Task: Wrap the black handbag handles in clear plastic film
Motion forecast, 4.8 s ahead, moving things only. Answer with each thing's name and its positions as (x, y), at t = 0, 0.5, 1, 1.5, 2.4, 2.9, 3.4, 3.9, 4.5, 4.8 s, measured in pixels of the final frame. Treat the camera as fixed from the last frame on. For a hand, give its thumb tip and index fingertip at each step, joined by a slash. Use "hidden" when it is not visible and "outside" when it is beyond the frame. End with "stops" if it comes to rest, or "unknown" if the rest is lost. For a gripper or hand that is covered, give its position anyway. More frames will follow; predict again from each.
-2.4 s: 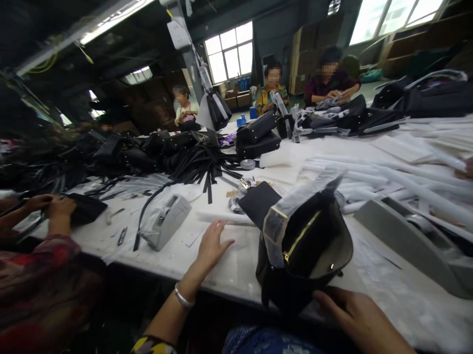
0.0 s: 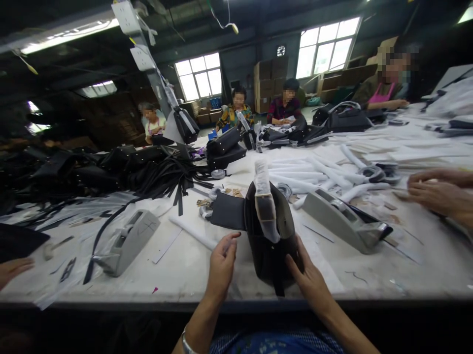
black handbag with wrapped handle: (271, 236) (266, 234) (276, 237) (273, 234) (270, 234) (272, 236) (271, 234) (269, 228) stops
clear plastic sleeve: hidden hidden hidden (237, 236) (254, 313) (251, 318) (253, 330) (265, 285) (266, 285) (264, 274)
left hand: (237, 239)/(237, 233) (237, 209)/(230, 198) (269, 230)/(277, 217) (244, 230)/(234, 214) (257, 303)/(251, 306) (253, 322)/(248, 316) (258, 308)/(256, 307) (261, 261)/(264, 263) (263, 270)/(264, 267) (262, 277)/(266, 268)
right hand: (287, 254)/(294, 232) (288, 255)/(294, 235) (294, 257)/(294, 237) (292, 281)/(286, 274) (280, 285)/(279, 278) (272, 296)/(275, 302) (266, 294)/(268, 297) (275, 273)/(271, 268) (266, 263)/(271, 271) (264, 256)/(274, 274)

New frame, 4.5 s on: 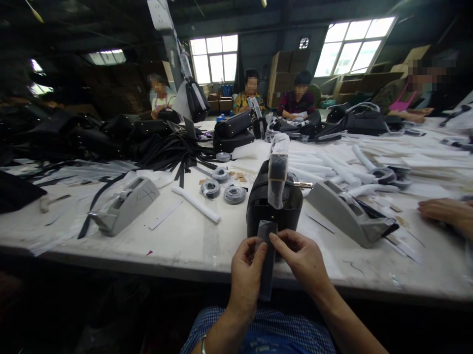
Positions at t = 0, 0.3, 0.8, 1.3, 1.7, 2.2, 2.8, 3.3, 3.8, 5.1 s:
black handbag with wrapped handle: (273, 204) (273, 205) (270, 207) (273, 207) (273, 203) (274, 213) (275, 213) (274, 212) stops
clear plastic sleeve: (266, 258) (265, 247) (264, 238) (264, 258) (263, 245) (261, 244) (262, 243) (264, 247) (261, 253) (277, 256)
piece of clear tape: hidden hidden hidden hidden hidden hidden (399, 224) (337, 256) (268, 249) hidden
left hand: (265, 243)/(265, 242) (262, 249)/(268, 241) (265, 255)/(268, 250) (255, 258)/(258, 251) (268, 245)/(266, 244) (266, 249)/(258, 245) (270, 249)/(260, 248) (266, 253)/(261, 251) (267, 255)/(266, 256) (280, 267)/(279, 276)
right hand: (269, 237)/(272, 246) (268, 229)/(275, 249) (261, 239)/(270, 252) (271, 230)/(275, 252) (271, 233)/(271, 251) (371, 206)/(373, 212) (403, 220)/(401, 226) (338, 251)/(335, 257) (269, 247)/(271, 259) (264, 262)/(269, 266)

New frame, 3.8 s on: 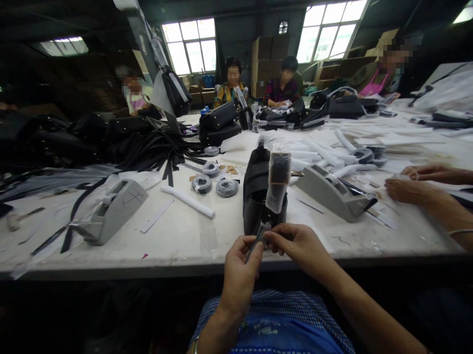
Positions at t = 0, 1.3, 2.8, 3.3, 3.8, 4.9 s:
black handbag with wrapped handle: (265, 197) (265, 197) (258, 196) (250, 198) (249, 195) (255, 196)
clear plastic sleeve: (258, 241) (272, 241) hidden hidden hidden hidden
left hand: (263, 242)/(262, 243) (276, 251)/(277, 260) (231, 228)/(212, 206) (221, 231)/(223, 220) (181, 212)/(182, 218) (220, 259)/(213, 265)
right hand: (265, 234)/(267, 245) (261, 248)/(266, 252) (281, 75)/(262, 101) (249, 245)/(242, 235) (222, 238)/(231, 251) (242, 234)/(240, 239)

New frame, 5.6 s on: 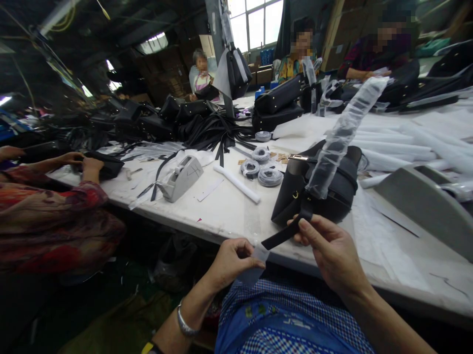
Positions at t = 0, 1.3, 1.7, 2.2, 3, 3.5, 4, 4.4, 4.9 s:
black handbag with wrapped handle: (319, 189) (316, 188) (314, 189) (314, 192) (319, 190) (314, 197) (315, 196) (316, 195) (317, 193)
clear plastic sleeve: (253, 265) (284, 235) (285, 234) (283, 231) (281, 233) (279, 231) (278, 233) (281, 231) (280, 236)
piece of clear tape: hidden hidden hidden hidden hidden hidden outside outside (290, 230)
left hand: (266, 265)/(253, 261) (285, 227)/(285, 226) (282, 234)/(285, 230) (282, 249)/(295, 238) (290, 236)/(286, 232) (290, 237)/(277, 232) (291, 239)/(276, 233) (294, 239)/(281, 232) (290, 239)/(289, 237)
right hand: (298, 223)/(293, 220) (290, 221)/(294, 231) (289, 220)/(294, 235) (286, 222)/(291, 238) (300, 223)/(301, 239) outside outside outside (287, 228)/(288, 239)

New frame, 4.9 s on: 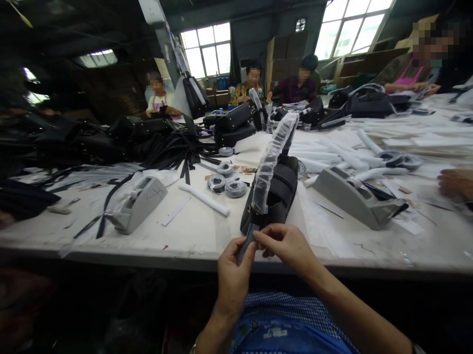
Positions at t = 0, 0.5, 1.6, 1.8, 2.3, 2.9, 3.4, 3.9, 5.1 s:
black handbag with wrapped handle: (271, 197) (271, 197) (269, 196) (267, 201) (260, 199) (263, 199) (270, 194) (272, 202) (270, 208)
clear plastic sleeve: (248, 242) (252, 242) (257, 242) (255, 242) (255, 242) (255, 246) (251, 242) (256, 242) (212, 202)
left hand: (255, 243)/(256, 241) (247, 242)/(252, 253) (252, 244)/(257, 262) (250, 245)/(257, 264) (249, 245)/(258, 261) (251, 244)/(258, 263) (246, 245)/(247, 252) (243, 232)/(242, 226) (224, 195)/(230, 196)
right hand: (251, 233)/(254, 243) (258, 240)/(255, 241) (255, 243)/(249, 246) (270, 238)/(265, 241) (254, 232)/(248, 229) (252, 228)/(257, 239) (278, 244)/(260, 244) (310, 203)/(303, 199) (312, 190)/(307, 183)

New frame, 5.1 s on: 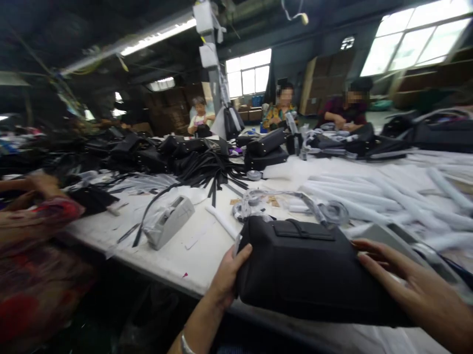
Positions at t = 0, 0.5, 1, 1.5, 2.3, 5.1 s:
black handbag with wrapped handle: (303, 270) (295, 282) (348, 281) (292, 292) (299, 286) (293, 264)
clear plastic sleeve: (362, 241) (378, 283) (366, 283) (354, 282) (388, 308) (388, 308)
clear plastic sleeve: (238, 248) (241, 259) outside (337, 240) (232, 274) hidden
left hand: (251, 244)/(256, 240) (254, 260)/(243, 239) (337, 249)/(309, 194) (265, 300)/(272, 265) (276, 309)/(307, 311) unknown
right hand: (364, 262)/(355, 246) (348, 310)/(345, 268) (319, 332)/(306, 295) unknown

